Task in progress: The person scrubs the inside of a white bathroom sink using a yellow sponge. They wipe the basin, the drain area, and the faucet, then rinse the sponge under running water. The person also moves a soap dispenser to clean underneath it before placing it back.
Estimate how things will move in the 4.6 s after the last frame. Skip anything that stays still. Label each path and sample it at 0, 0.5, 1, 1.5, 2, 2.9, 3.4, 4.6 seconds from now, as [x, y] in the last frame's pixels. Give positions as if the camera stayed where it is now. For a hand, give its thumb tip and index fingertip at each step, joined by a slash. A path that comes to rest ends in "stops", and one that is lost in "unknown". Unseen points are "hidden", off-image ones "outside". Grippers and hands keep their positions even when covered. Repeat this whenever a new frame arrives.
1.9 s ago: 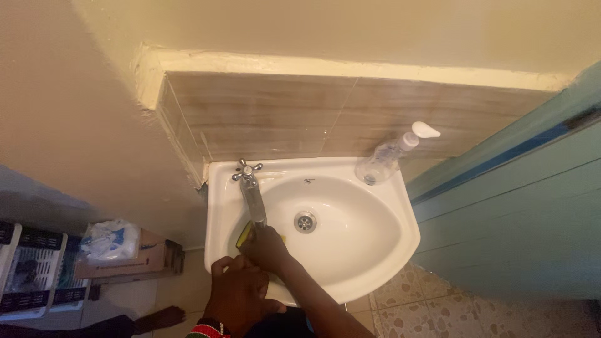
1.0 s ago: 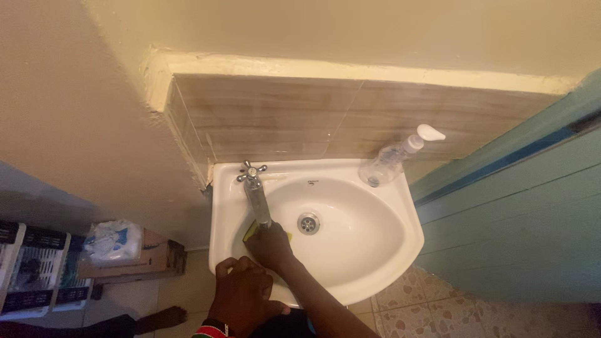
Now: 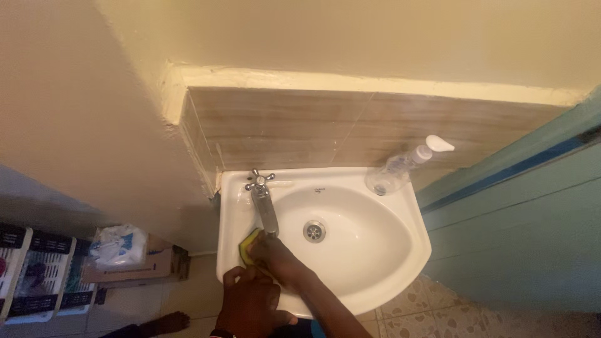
yellow sponge: [251, 248] [261, 236] [275, 215] [267, 216] [262, 232] [258, 226] [251, 232] [253, 244]
left hand: [295, 326]/[265, 316] [294, 328]/[266, 316] [300, 327]/[272, 316] [296, 322]/[273, 308] [293, 328]/[266, 319] [294, 322]/[269, 309] [296, 316]/[267, 309] [272, 306]/[266, 282]
right hand: [252, 252]/[252, 250] [264, 235]/[266, 222] [286, 198]/[281, 210] [274, 193]/[272, 206] [274, 198]/[268, 216] [272, 193]/[262, 211] [248, 230]/[255, 218] [253, 259]/[258, 259]

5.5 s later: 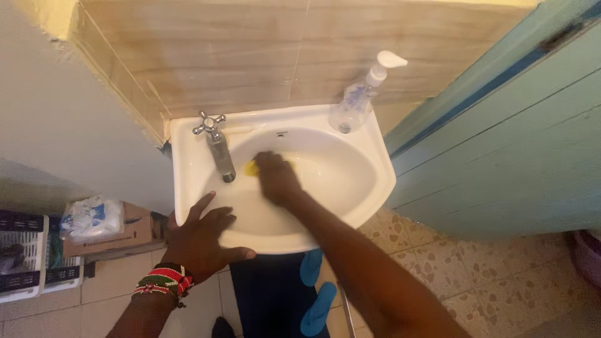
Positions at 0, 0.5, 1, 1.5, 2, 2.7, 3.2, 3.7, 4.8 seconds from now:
yellow sponge: [256, 169] [310, 171] [276, 181] [244, 185] [219, 200] [221, 197] [244, 194] [257, 188] [231, 198]
left hand: [253, 257]/[230, 218] [252, 258]/[229, 221] [259, 257]/[234, 218] [252, 256]/[229, 214] [246, 262]/[228, 227] [251, 261]/[235, 223] [255, 261]/[235, 224] [251, 263]/[231, 231] [253, 262]/[236, 230]
right hand: [264, 177]/[259, 163] [314, 176]/[313, 157] [279, 188]/[282, 179] [244, 193]/[244, 186] [222, 209]/[227, 204] [228, 206]/[231, 204] [243, 199]/[246, 198] [245, 194]/[251, 185] [226, 196]/[235, 187]

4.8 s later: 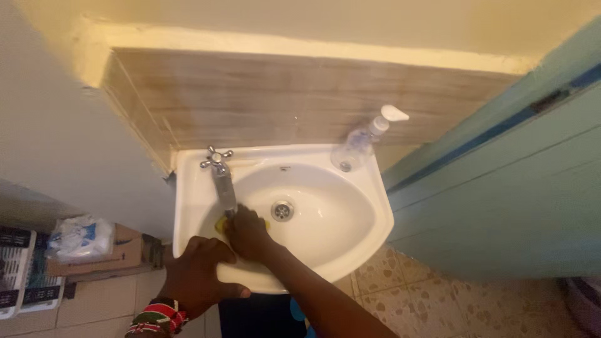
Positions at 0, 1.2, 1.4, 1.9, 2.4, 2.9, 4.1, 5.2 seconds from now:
yellow sponge: [229, 224] [216, 221] [224, 221] [214, 225] [218, 226] [216, 225] [263, 198] [217, 218]
right hand: [225, 222]/[234, 213] [222, 209]/[226, 202] [235, 203]/[237, 198] [214, 207]/[219, 209] [222, 204]/[229, 201] [219, 201]/[222, 214] [267, 211]/[268, 194] [220, 225]/[220, 218]

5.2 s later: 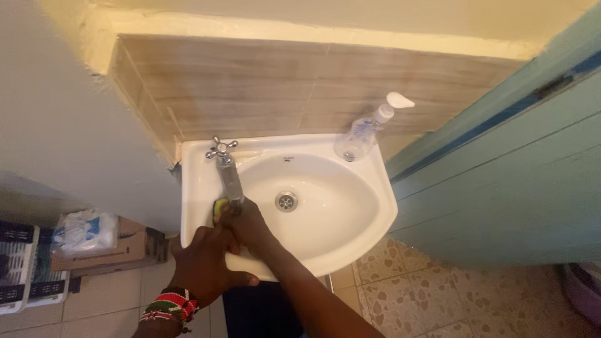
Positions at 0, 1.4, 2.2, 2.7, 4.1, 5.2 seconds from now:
yellow sponge: [222, 209] [255, 228] [227, 215] [277, 208] [224, 226] [279, 211]
left hand: [255, 285]/[234, 253] [252, 287]/[230, 257] [254, 286]/[232, 254] [257, 289]/[231, 258] [256, 288]/[234, 251] [254, 286]/[227, 242]
right hand: [224, 217]/[224, 209] [261, 228]/[268, 227] [228, 211]/[236, 203] [232, 208]/[238, 203] [226, 224]/[222, 223] [243, 219]/[246, 206]

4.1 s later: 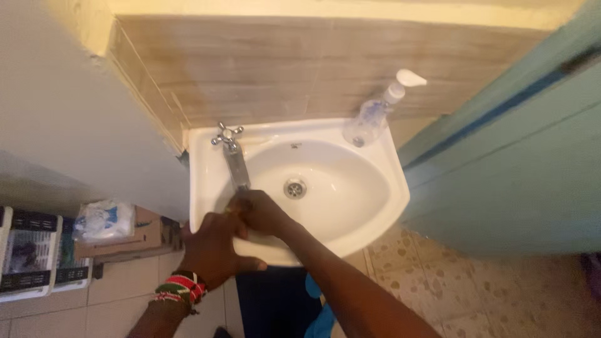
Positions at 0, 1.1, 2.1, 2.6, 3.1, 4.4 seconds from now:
yellow sponge: [232, 210] [287, 196] [274, 200] [282, 184] [327, 201] [254, 196]
right hand: [234, 209]/[231, 207] [251, 203]/[254, 191] [250, 203]/[257, 202] [256, 193]/[255, 184] [298, 205]/[297, 194] [256, 204]/[257, 195]

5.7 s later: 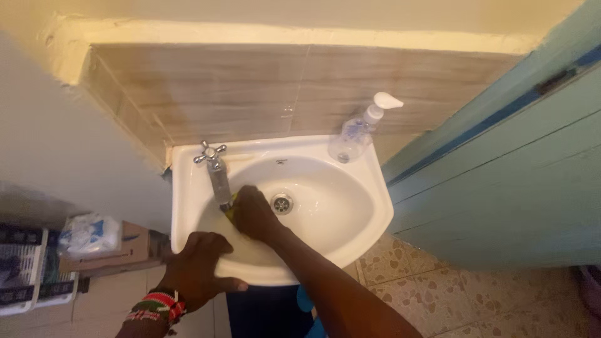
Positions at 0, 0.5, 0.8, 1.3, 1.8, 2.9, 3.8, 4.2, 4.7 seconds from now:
yellow sponge: [233, 207] [236, 214] [236, 219] [234, 202] [221, 220] [228, 214] [306, 226] [224, 215] [306, 195]
right hand: [234, 217]/[239, 209] [232, 206]/[234, 203] [233, 213]/[236, 217] [232, 210]/[237, 202] [226, 218]/[229, 208] [235, 213]/[236, 208] [303, 237]/[309, 222] [224, 236]/[230, 217] [299, 200]/[299, 187]

